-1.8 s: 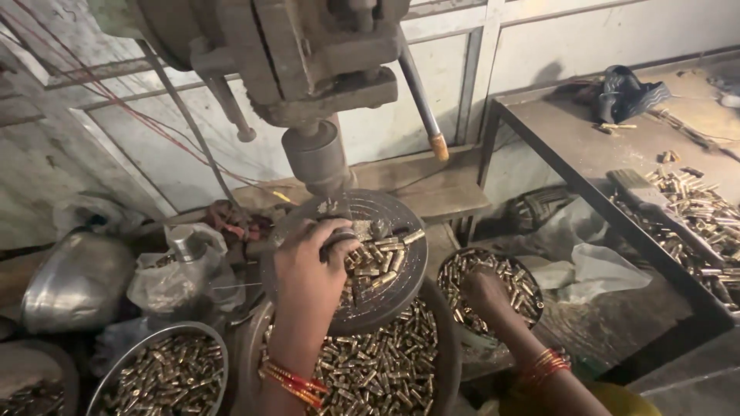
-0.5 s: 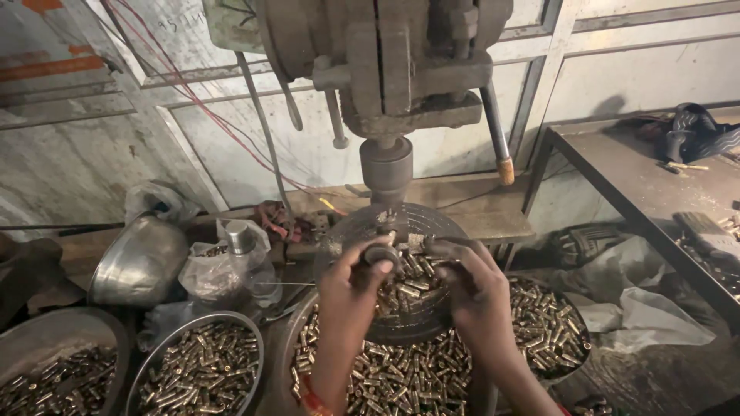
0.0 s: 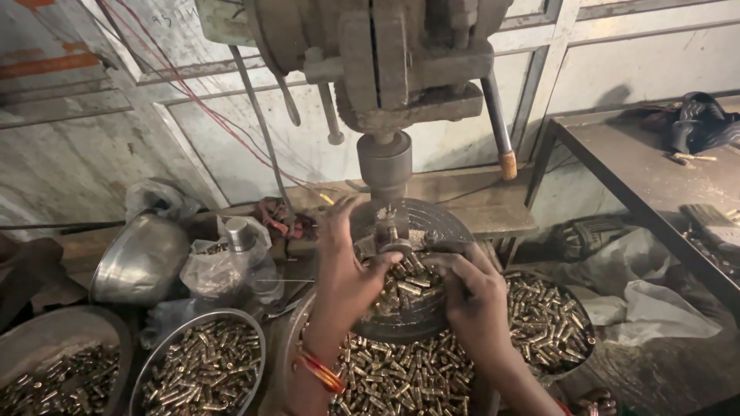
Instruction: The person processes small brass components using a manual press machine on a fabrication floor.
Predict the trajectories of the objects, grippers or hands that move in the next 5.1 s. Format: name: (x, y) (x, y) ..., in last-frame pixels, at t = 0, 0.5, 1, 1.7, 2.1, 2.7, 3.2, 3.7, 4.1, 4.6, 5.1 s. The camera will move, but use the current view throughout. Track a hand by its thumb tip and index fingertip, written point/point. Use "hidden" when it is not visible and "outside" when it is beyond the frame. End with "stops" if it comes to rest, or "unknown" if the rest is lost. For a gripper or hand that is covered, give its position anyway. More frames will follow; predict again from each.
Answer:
round metal holder tool: (394, 248) (395, 244) (391, 243) (391, 244) (379, 270) (409, 275) (349, 266) (359, 268) (384, 253) (392, 240) (393, 240)
press lever with orange tip: (497, 120) (488, 88) (488, 99) (491, 117) (491, 117) (491, 117) (491, 117) (491, 117) (491, 117) (491, 117) (479, 84)
small brass component: hidden hidden hidden hidden (504, 245) (433, 265) (360, 244) (367, 244) hidden hidden hidden
left hand: (401, 246)/(356, 194) (401, 249)/(372, 194) (397, 247)/(359, 197) (403, 246)/(396, 229) (383, 273)/(386, 256) (412, 281)/(420, 261) (361, 273)/(353, 250) (368, 274)/(361, 250) (382, 257)/(385, 237) (395, 245)/(363, 188) (397, 244)/(363, 196)
right hand: (445, 270)/(430, 254) (472, 102)/(478, 78) (467, 117)/(485, 87) (486, 315)/(483, 307) (517, 250)/(520, 238) (449, 250)/(452, 240) (383, 240)/(389, 240) (386, 238)/(389, 235) (426, 278)/(424, 255) (485, 150)/(519, 130) (450, 71)/(459, 56)

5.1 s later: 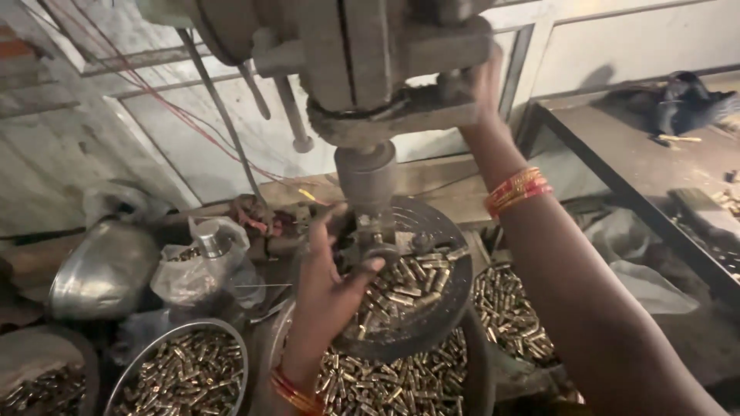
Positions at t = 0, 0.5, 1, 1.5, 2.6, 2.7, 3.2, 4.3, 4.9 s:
round metal holder tool: (379, 254) (373, 257) (351, 287) (401, 293) (374, 255) (374, 254) (380, 265) (364, 280) (367, 285)
press lever with orange tip: (474, 75) (487, 115) (487, 115) (487, 115) (487, 115) (487, 115) (499, 88) (483, 113) (483, 113)
small brass component: hidden hidden (484, 254) (430, 280) hidden hidden hidden hidden hidden
small brass component: hidden hidden hidden hidden hidden hidden hidden (484, 251) (393, 284)
left hand: (385, 259)/(345, 205) (385, 257)/(377, 237) (361, 294)/(362, 272) (393, 292)/(408, 268) (377, 253)/(333, 204) (375, 257)/(338, 199) (384, 269)/(345, 212) (380, 289)/(381, 266) (367, 295)/(379, 280)
right hand: (440, 58)/(450, 41) (466, 299)/(463, 297) (498, 272)/(495, 263) (446, 284)/(448, 276) (435, 281)/(423, 272) (448, 263)/(446, 250) (464, 67)/(464, 58) (498, 265)/(493, 256) (418, 288)/(410, 278)

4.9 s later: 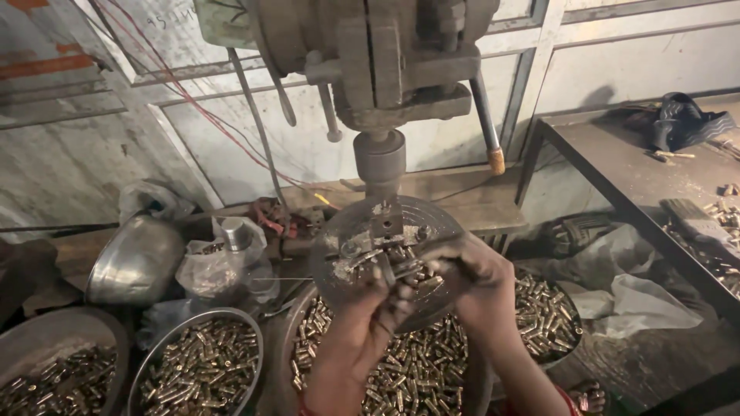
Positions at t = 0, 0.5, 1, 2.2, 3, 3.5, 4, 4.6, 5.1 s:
round metal holder tool: (385, 269) (382, 249) (390, 238) (390, 239) (383, 274) (392, 266) (382, 240) (387, 237) (395, 248)
press lever with orange tip: (484, 118) (484, 118) (484, 118) (484, 118) (484, 118) (484, 118) (484, 118) (478, 107) (493, 93)
small brass component: (408, 266) (389, 230) hidden hidden hidden hidden hidden hidden hidden
small brass component: hidden hidden hidden hidden (471, 257) (416, 258) hidden hidden hidden
left hand: (384, 277)/(395, 265) (382, 247)/(384, 231) (391, 244)/(363, 189) (403, 241)/(385, 220) (386, 274)/(391, 258) (400, 273)/(400, 253) (386, 264)/(399, 235) (395, 238)/(361, 192) (401, 249)/(363, 203)
right hand: (430, 267)/(424, 257) (437, 263)/(424, 243) (485, 191)/(493, 172) (522, 292)/(520, 290) (484, 261)/(479, 253) (431, 262)/(424, 248) (439, 260)/(427, 251) (456, 129)/(490, 78) (465, 92)/(464, 88)

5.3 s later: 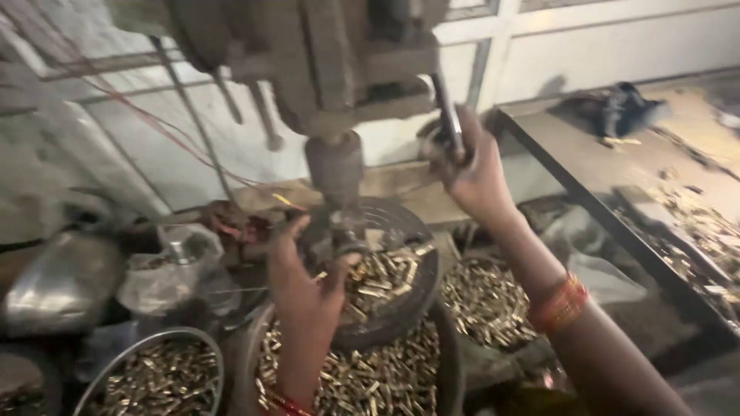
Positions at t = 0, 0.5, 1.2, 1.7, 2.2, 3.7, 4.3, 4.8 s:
round metal holder tool: (350, 251) (343, 256) (317, 281) (347, 287) (344, 254) (334, 258) (339, 288) (324, 268)
press lever with orange tip: (447, 113) (428, 120) stops
small brass component: hidden hidden (425, 255) (371, 273) hidden hidden hidden hidden
small brass component: hidden hidden hidden hidden hidden hidden (390, 258) (334, 243)
left hand: (348, 254)/(302, 222) (361, 255)/(352, 237) (320, 281)/(327, 262) (341, 289)/(353, 271) (336, 266)/(341, 234) (346, 259)/(338, 242) (341, 292)/(344, 264) (329, 272)/(330, 251)
right hand: (436, 149)/(442, 110) (484, 286)/(484, 285) (436, 259)/(431, 251) (387, 276)/(370, 256) (397, 272)/(381, 259) (480, 298)/(483, 294) (407, 259)/(400, 250) (394, 267)/(376, 254)

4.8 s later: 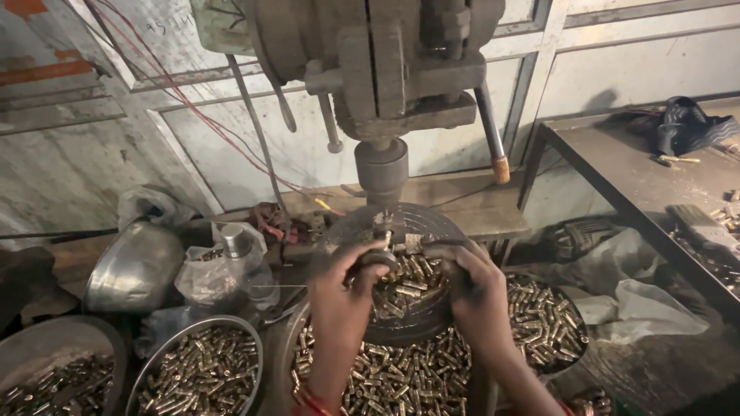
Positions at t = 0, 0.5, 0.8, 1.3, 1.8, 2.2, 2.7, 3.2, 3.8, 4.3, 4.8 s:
round metal holder tool: (377, 261) (387, 252) (394, 254) (396, 253) (397, 249) (388, 247) (386, 260) (401, 278) (382, 260) (391, 249) (395, 252)
press lever with orange tip: (489, 125) (489, 125) (489, 125) (494, 105) (483, 95) (490, 121) (490, 121) (490, 121) (490, 121) (490, 121) (495, 96)
small brass component: hidden hidden hidden hidden hidden hidden hidden (438, 258) (391, 240) hidden hidden
left hand: (381, 266)/(384, 246) (384, 255)/(375, 230) (400, 251)/(366, 226) (398, 254)/(365, 204) (400, 251)/(361, 203) (399, 251)/(390, 233) (403, 263)/(394, 247) (397, 279)/(407, 258) (388, 263)/(388, 242) (394, 254)/(352, 196) (398, 257)/(364, 199)
right hand: (446, 265)/(429, 250) (452, 272)/(432, 259) (450, 273)/(430, 262) (463, 120)/(493, 76) (469, 111)/(489, 74) (513, 295)/(509, 289) (514, 309)/(512, 304) (456, 265)/(455, 256) (440, 272)/(429, 255) (445, 276)/(425, 263) (474, 106)/(479, 81)

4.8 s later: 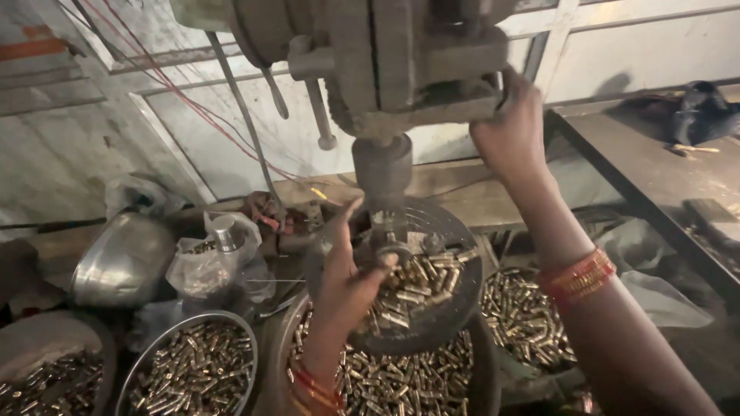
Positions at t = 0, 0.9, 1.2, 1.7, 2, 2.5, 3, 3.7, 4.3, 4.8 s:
round metal holder tool: (393, 254) (389, 259) (389, 254) (389, 262) (361, 283) (383, 285) (389, 259) (390, 247) (388, 254) (372, 283)
press lever with orange tip: (499, 90) (494, 121) (494, 121) (494, 121) (494, 121) (494, 121) (494, 121) (495, 86) (500, 118) (495, 121)
small brass component: hidden hidden hidden hidden (503, 264) (407, 277) hidden hidden hidden hidden
left hand: (396, 260)/(361, 199) (401, 257)/(390, 241) (400, 253)/(395, 236) (404, 267)/(399, 246) (364, 285)/(370, 264) (378, 288)/(396, 286) (375, 262)/(385, 238) (394, 252)/(367, 196) (386, 253)/(352, 222) (385, 287)/(383, 270)
right hand: (477, 101)/(482, 74) (529, 272)/(525, 260) (529, 289)/(516, 273) (521, 288)/(513, 272) (514, 269)/(504, 254) (429, 278)/(414, 266) (446, 279)/(426, 263) (473, 102)/(475, 77) (479, 166)/(497, 141) (518, 324)/(516, 311)

